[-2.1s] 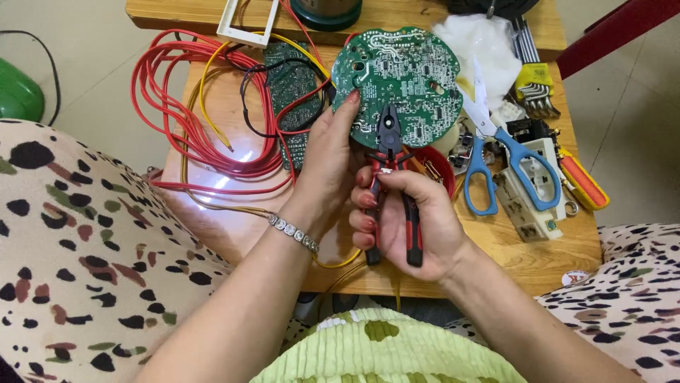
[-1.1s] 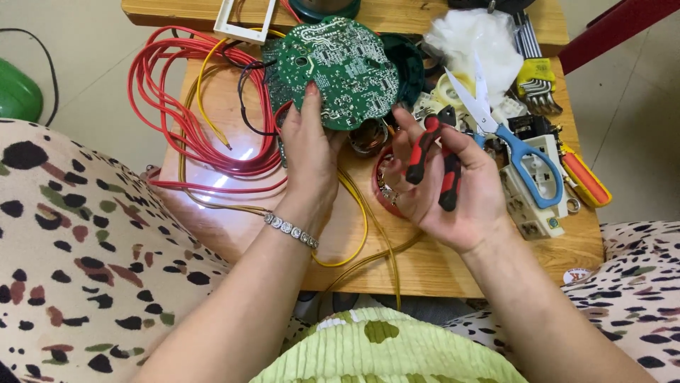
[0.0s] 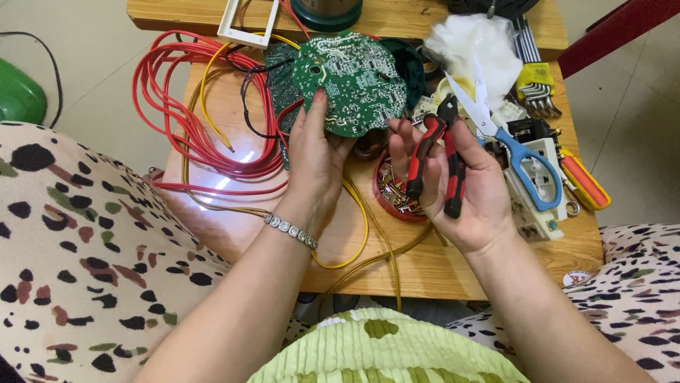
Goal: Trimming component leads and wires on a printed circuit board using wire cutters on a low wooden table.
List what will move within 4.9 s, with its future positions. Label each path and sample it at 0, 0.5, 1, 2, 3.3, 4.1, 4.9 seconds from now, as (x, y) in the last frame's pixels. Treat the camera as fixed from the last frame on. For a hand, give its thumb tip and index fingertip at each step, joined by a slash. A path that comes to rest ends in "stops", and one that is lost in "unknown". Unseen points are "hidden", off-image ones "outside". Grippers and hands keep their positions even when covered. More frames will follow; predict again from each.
round green circuit board: (350, 84) (350, 81) (349, 79) (352, 74) (348, 73) (350, 69) (360, 71)
red and black wire cutters: (440, 149) (433, 156) (436, 153) (427, 141) (407, 162) (414, 166) (419, 175)
left hand: (316, 95)/(331, 90) (303, 93)/(328, 87) (305, 95)/(327, 89) (289, 82)/(315, 82) (279, 83)/(328, 76) (278, 77)/(320, 66) (289, 66)/(316, 107)
right hand: (460, 121)/(397, 118) (443, 138)/(403, 122) (449, 120)/(400, 119) (430, 133)/(405, 134) (402, 160)/(367, 159) (420, 150)/(376, 156) (423, 156)/(390, 169)

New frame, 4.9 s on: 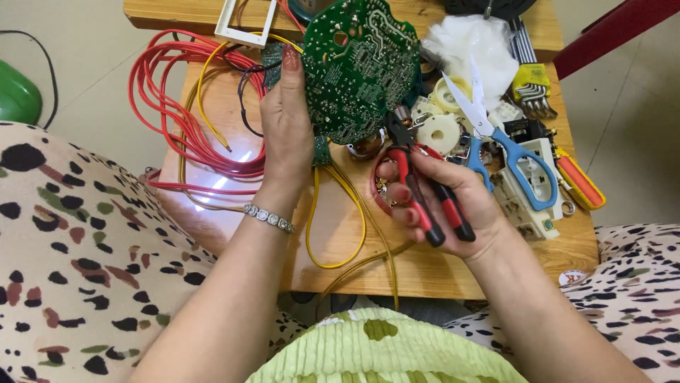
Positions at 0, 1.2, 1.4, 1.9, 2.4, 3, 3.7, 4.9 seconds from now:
round green circuit board: (359, 70) (381, 82) (389, 75) (377, 100) (342, 75) (371, 82) (396, 99) (353, 85)
red and black wire cutters: (418, 174) (439, 156) (441, 160) (445, 145) (421, 157) (394, 190) (398, 208) (384, 180)
left hand: (288, 66)/(315, 106) (313, 79)/(349, 72) (316, 75)/(346, 55) (319, 73)/(359, 74) (306, 80)/(325, 79) (349, 93)/(359, 77) (360, 88)/(379, 83) (285, 87)/(330, 105)
right hand: (421, 155)/(389, 168) (446, 130)/(414, 136) (449, 127)/(391, 135) (430, 143)/(410, 135) (415, 149)/(386, 142) (382, 190)/(362, 198) (382, 195)/(369, 213) (376, 172)/(355, 188)

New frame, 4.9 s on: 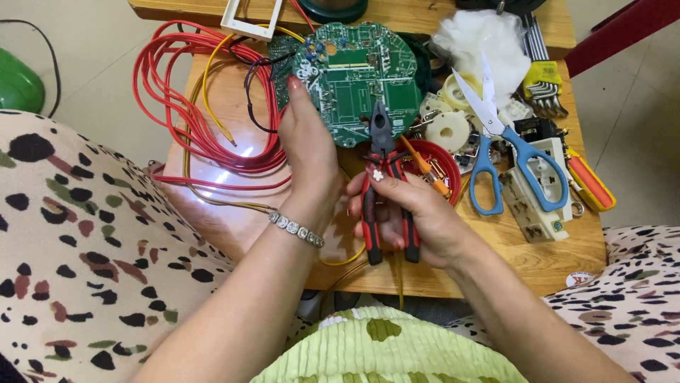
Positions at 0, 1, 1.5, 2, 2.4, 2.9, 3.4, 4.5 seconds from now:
round green circuit board: (356, 83) (374, 88) (376, 84) (374, 88) (369, 85) (365, 87) (368, 84) (385, 91)
red and black wire cutters: (387, 179) (390, 175) (394, 173) (394, 177) (389, 174) (385, 179) (387, 180) (412, 169)
left hand: (288, 84)/(333, 102) (308, 87)/(345, 107) (309, 83)/(347, 96) (308, 86)/(343, 112) (305, 81)/(333, 88) (298, 85)/(332, 112) (297, 82)/(329, 114) (329, 95)/(355, 105)
right hand: (379, 171)/(357, 186) (396, 164)/(350, 182) (396, 161)/(362, 186) (392, 156)/(363, 186) (381, 157)/(358, 189) (385, 162)/(341, 183) (381, 165)/(361, 194) (420, 137)/(391, 164)

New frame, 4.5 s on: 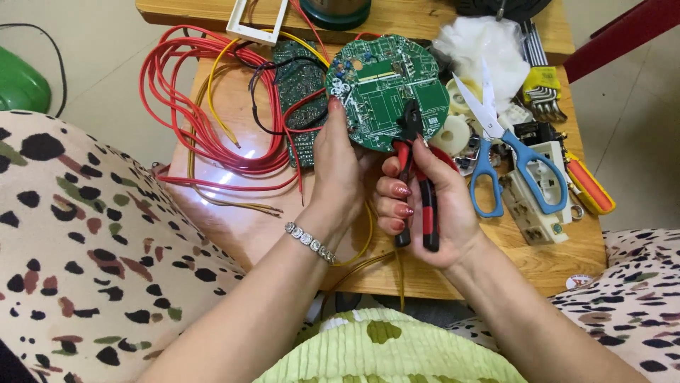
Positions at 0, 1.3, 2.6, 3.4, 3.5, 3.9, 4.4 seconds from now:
round green circuit board: (387, 93) (383, 91) (350, 86) (382, 88) (381, 86) (393, 89) (391, 80)
red and black wire cutters: (414, 170) (397, 178) (446, 145) (411, 161) (409, 161) (411, 166) (421, 170)
left hand: (331, 96)/(358, 106) (326, 78)/(352, 94) (298, 88)/(333, 91) (335, 86)/(358, 111) (334, 87)/(356, 110) (346, 88)/(357, 115) (334, 79)/(355, 98)
right hand: (423, 138)/(393, 165) (393, 163)/(364, 175) (456, 130)/(409, 116) (418, 150)/(370, 159) (418, 149)/(369, 161) (423, 146)/(374, 159) (427, 149)/(401, 164)

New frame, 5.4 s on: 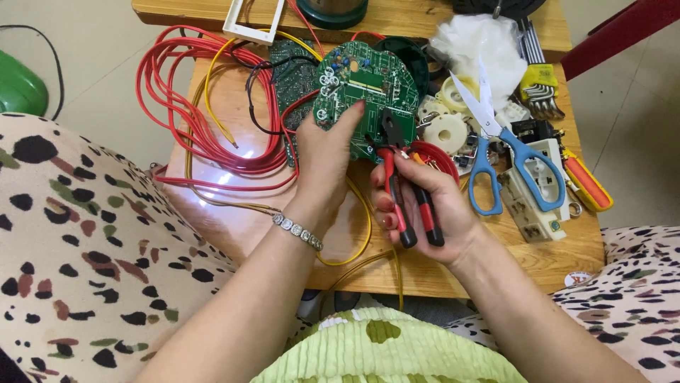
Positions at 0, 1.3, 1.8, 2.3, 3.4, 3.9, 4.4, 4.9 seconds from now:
round green circuit board: (367, 100) (368, 95) (381, 93) (376, 89) (371, 88) (371, 87) (368, 81) (363, 87)
red and black wire cutters: (404, 178) (394, 180) (429, 160) (409, 175) (398, 176) (405, 179) (397, 176) (405, 180)
left hand: (363, 100)/(354, 106) (362, 108)/(354, 111) (365, 90)/(352, 97) (372, 104)/(357, 88) (343, 87)/(354, 109) (350, 85)/(354, 106) (351, 82)/(354, 101) (343, 84)/(347, 102)
right hand: (403, 154)/(378, 177) (398, 161)/(357, 175) (447, 138)/(446, 163) (413, 152)/(377, 160) (402, 157)/(359, 165) (411, 158)/(371, 170) (396, 160)/(363, 173) (403, 157)/(365, 171)

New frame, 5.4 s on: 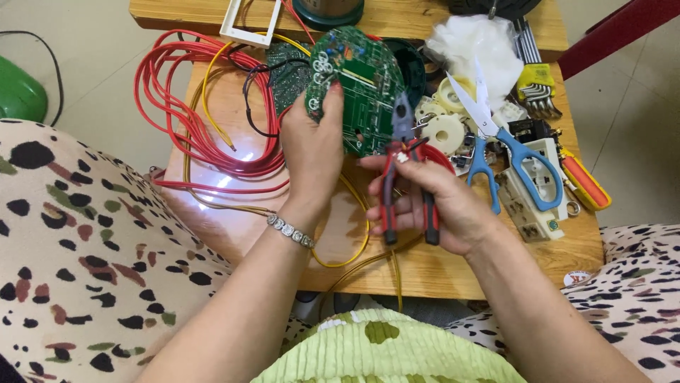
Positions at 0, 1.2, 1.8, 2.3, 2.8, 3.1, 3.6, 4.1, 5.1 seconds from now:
round green circuit board: (356, 90) (341, 94) (348, 98) (359, 99) (365, 88) (369, 103) (370, 104) (367, 105) (364, 116)
red and black wire cutters: (407, 168) (404, 178) (387, 184) (389, 178) (408, 170) (394, 173) (391, 177) (401, 173) (457, 160)
left hand: (330, 89)/(338, 111) (314, 84)/(320, 103) (324, 82)/(327, 106) (341, 87)/(341, 115) (348, 82)/(351, 109) (345, 94)/(348, 120) (350, 94)/(352, 125) (342, 101)/(345, 126) (339, 109)/(345, 118)
right hand: (403, 156)/(369, 160) (395, 173)/(374, 164) (374, 188)/(365, 179) (378, 182)/(368, 173) (412, 163)/(390, 157) (383, 183)/(374, 173) (374, 188)/(370, 180) (402, 165)/(381, 159) (473, 128)/(445, 116)

